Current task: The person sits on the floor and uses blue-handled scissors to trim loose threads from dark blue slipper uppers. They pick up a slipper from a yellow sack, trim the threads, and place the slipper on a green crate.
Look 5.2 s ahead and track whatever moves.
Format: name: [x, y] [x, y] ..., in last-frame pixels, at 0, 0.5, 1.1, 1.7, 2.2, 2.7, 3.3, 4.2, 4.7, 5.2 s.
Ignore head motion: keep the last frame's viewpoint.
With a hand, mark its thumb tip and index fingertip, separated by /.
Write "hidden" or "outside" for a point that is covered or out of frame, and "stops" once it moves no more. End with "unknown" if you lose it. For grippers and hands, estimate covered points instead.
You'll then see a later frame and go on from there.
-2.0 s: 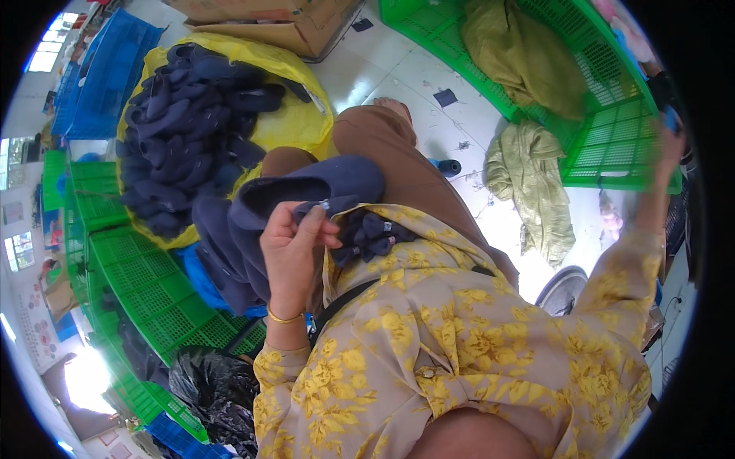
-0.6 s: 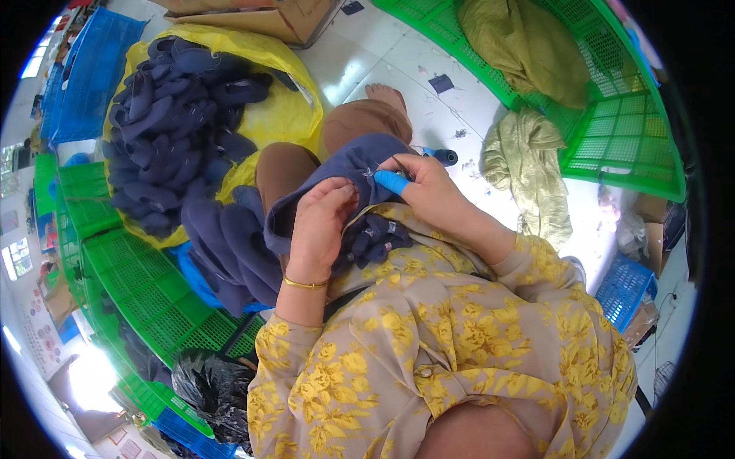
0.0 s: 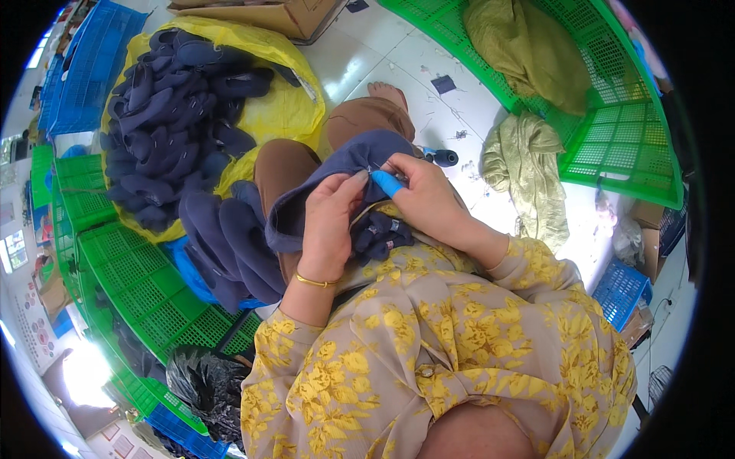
dark blue slipper: [327, 172] [339, 165] [346, 173] [345, 172] [343, 172] [341, 172] [338, 178] [332, 182] [338, 181] [342, 180]
dark blue fabric bow with a silver center: [367, 172] [373, 175] [362, 187] [361, 185] [358, 185] [359, 187] [366, 188] [361, 189] [364, 193] [366, 193]
black thread snips: [402, 176] [392, 181] [404, 197] [388, 197] [390, 196] [393, 195] [416, 159] hidden hidden hidden
left hand: [360, 175]/[359, 180] [365, 170]/[359, 184] [354, 185]/[351, 195] [354, 186]/[350, 195] [355, 187]/[357, 188] [355, 189]/[360, 182] [364, 193]/[367, 189] [358, 192]/[364, 189] [361, 193]/[362, 201] [363, 195]/[370, 193]
right hand: [382, 178]/[390, 179] [380, 185]/[388, 182] [393, 202]/[382, 191] [392, 202]/[380, 185] [389, 202]/[380, 184] [385, 198]/[381, 187] [384, 177]/[378, 162] [575, 48]/[559, 40] unknown

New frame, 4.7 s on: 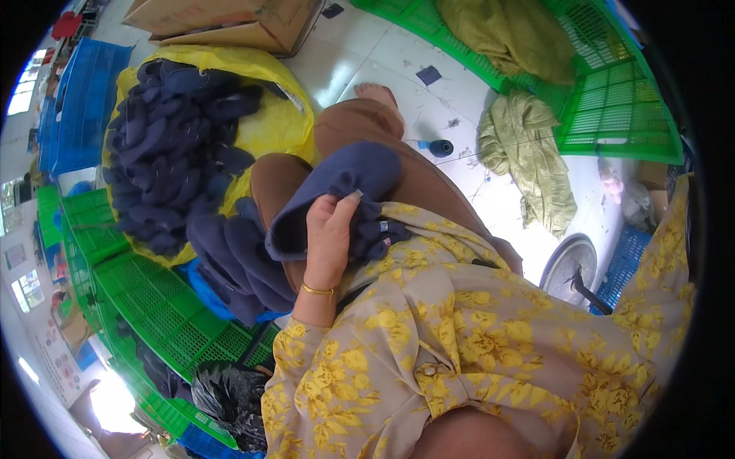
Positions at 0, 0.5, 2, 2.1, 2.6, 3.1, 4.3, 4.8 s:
dark blue slipper: [330, 186] [333, 185] [331, 186] [329, 188] [322, 186] [319, 185] [308, 196] [302, 203]
dark blue fabric bow with a silver center: [356, 194] [358, 194] [360, 188] [361, 188] [362, 184] [363, 177] hidden [365, 183]
black thread snips: hidden hidden [381, 212] [380, 211] [382, 185] [385, 162] [347, 192] [304, 124]
left hand: [353, 194]/[355, 202] [354, 196]/[362, 193] [365, 194]/[363, 194] [364, 197]/[362, 196] [361, 197]/[363, 198] [356, 187]/[364, 185] [357, 187]/[363, 178] [360, 178]/[361, 181]

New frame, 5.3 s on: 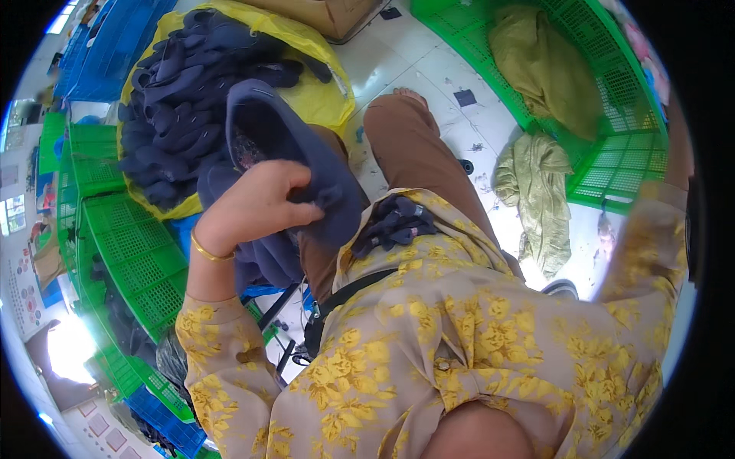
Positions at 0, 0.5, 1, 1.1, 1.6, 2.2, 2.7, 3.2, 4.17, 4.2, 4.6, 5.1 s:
dark blue slipper: [295, 155] [294, 169] [309, 171] [311, 170] [314, 167] [314, 166] [314, 166] [315, 166] [319, 163] [320, 164] [312, 162] [314, 169]
dark blue fabric bow with a silver center: [325, 200] [330, 222] [332, 227] stops
black thread snips: [376, 144] [366, 182] [358, 212] [360, 214] [365, 216] [364, 218] [360, 211] [358, 214] [348, 224] [349, 229] [343, 204] [370, 209]
left hand: [315, 212]/[294, 197] [318, 228]/[313, 214] [328, 234]/[322, 224] [328, 236]/[323, 227] [330, 236]/[324, 227] [331, 236]/[325, 228] [331, 237]/[326, 228] [333, 237]/[328, 228] [331, 232]/[327, 224] [331, 232]/[327, 224] [328, 228]/[327, 221] [330, 236]/[325, 229]

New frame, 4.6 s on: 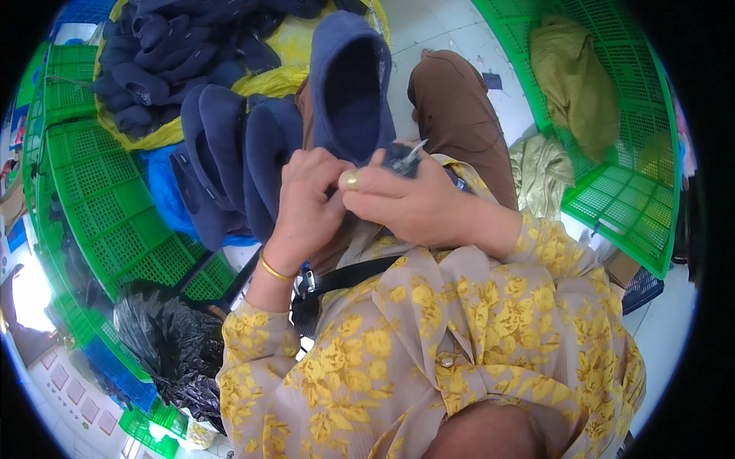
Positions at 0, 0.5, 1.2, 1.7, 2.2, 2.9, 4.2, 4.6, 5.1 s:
black thread snips: [400, 162] [415, 174] [403, 182] [392, 176] [380, 177] [405, 108] [395, 200] [380, 195] [383, 195]
sewing needle with dark thread: hidden [379, 170] [375, 174] [370, 173] [348, 178] hidden hidden hidden hidden
right hand: [370, 205]/[363, 204] [401, 178]/[394, 170] [410, 189]/[391, 179] [402, 175]/[378, 167] [387, 172]/[366, 156] [368, 131]/[359, 122] [401, 202]/[393, 190] [391, 198]/[388, 186] [402, 199]/[395, 187]

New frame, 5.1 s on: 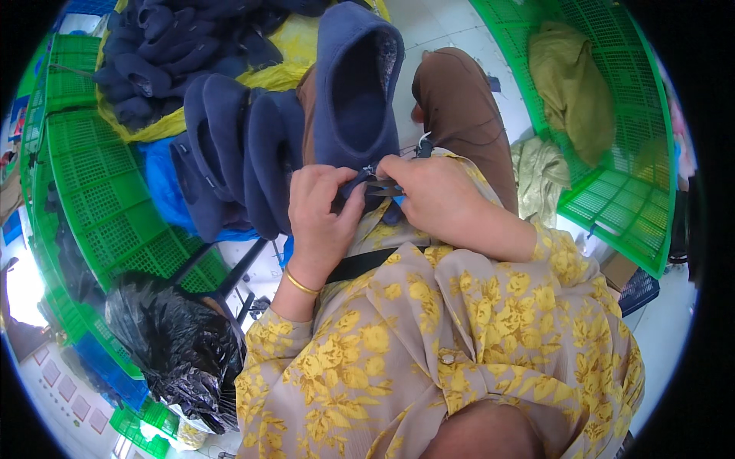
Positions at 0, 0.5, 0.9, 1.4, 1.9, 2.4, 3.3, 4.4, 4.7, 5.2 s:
dark blue slipper: [355, 96] [351, 94] [347, 96] [347, 96] [350, 92] [345, 85] [392, 105] [383, 92] stops
dark blue fabric bow with a silver center: [367, 172] [362, 172] [355, 171] [357, 179] hidden hidden [380, 159] [426, 112] [437, 100] [437, 100]
black thread snips: [384, 187] [380, 184] [377, 180] [369, 178] [359, 168] [363, 137] [461, 111] [438, 109] [453, 150] [458, 173]
left hand: [356, 189]/[351, 178] [351, 188]/[348, 175] [354, 191]/[350, 176] [355, 195]/[351, 181] [354, 191]/[353, 182] [355, 194]/[353, 187] [367, 130]/[388, 121] [425, 153]/[414, 141] [440, 192]/[414, 167] [425, 186]/[423, 178]
right hand: [403, 191]/[395, 179] [396, 185]/[383, 174] [387, 182]/[380, 174] [382, 180]/[377, 162] [366, 179]/[356, 161] [343, 177]/[324, 165] [429, 109]/[425, 111] [446, 117]/[439, 95] [455, 165]/[452, 145] [455, 187]/[456, 177]

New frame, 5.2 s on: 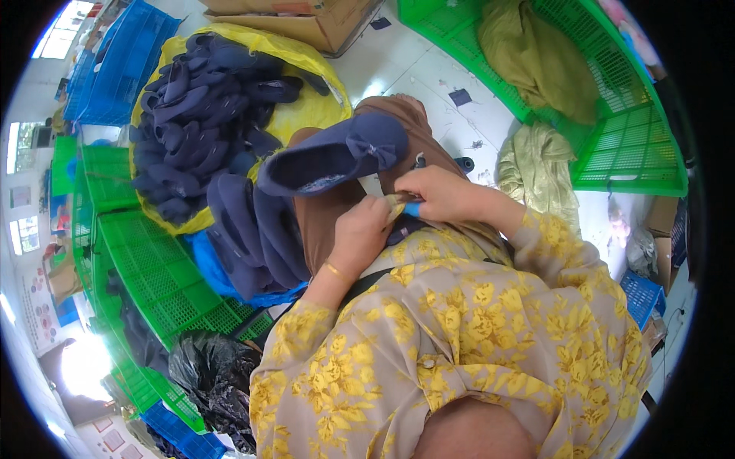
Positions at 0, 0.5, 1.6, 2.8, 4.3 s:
dark blue slipper: [333, 157] [338, 153] [358, 197] [340, 177] [357, 175]
dark blue fabric bow with a silver center: [372, 149] [375, 140] [387, 195] hidden [364, 152]
black thread snips: [410, 196] [416, 166] hidden [438, 136] [432, 199]
left hand: [391, 216]/[384, 211] [392, 233]/[390, 229] [397, 136]/[396, 132] [204, 209]/[202, 202] [348, 134]/[344, 139]
right hand: [411, 209]/[409, 200] [401, 175]/[402, 170] [380, 223]/[356, 206] [417, 151]/[410, 147] [415, 216]/[402, 205]

